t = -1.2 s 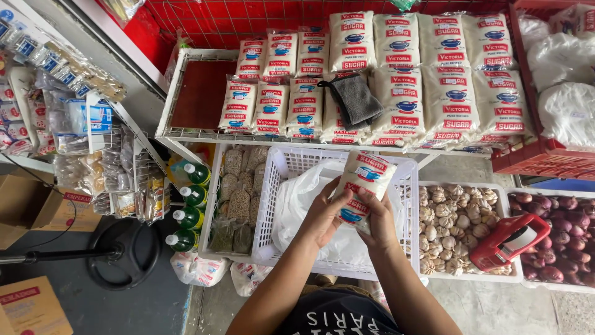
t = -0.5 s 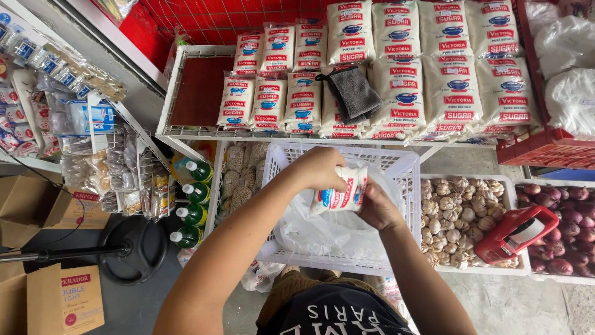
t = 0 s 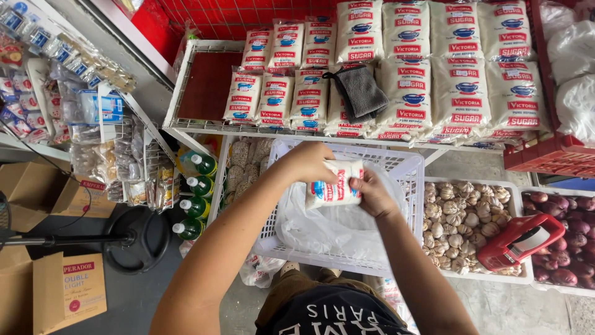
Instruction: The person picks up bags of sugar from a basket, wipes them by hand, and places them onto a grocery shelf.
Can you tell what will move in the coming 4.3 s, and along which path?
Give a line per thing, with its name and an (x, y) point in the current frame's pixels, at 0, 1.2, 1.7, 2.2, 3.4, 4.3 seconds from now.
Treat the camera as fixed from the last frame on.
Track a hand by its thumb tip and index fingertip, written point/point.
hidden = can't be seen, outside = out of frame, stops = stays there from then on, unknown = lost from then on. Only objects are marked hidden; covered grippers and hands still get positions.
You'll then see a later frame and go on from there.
small white Victoria sugar bag: (335, 184) (308, 135) (248, 72) (244, 33) (248, 29) (251, 30)
left hand: (327, 186)/(326, 171) (299, 138)/(302, 126) (241, 70)/(243, 69) (241, 30)/(242, 29) (260, 12)/outside (266, 25)/(261, 6)
right hand: (353, 181)/(343, 166) (308, 116)/(304, 104) (273, 40)/(272, 35) (279, 49)/(275, 26) (282, 54)/(276, 29) (268, 29)/(273, 10)

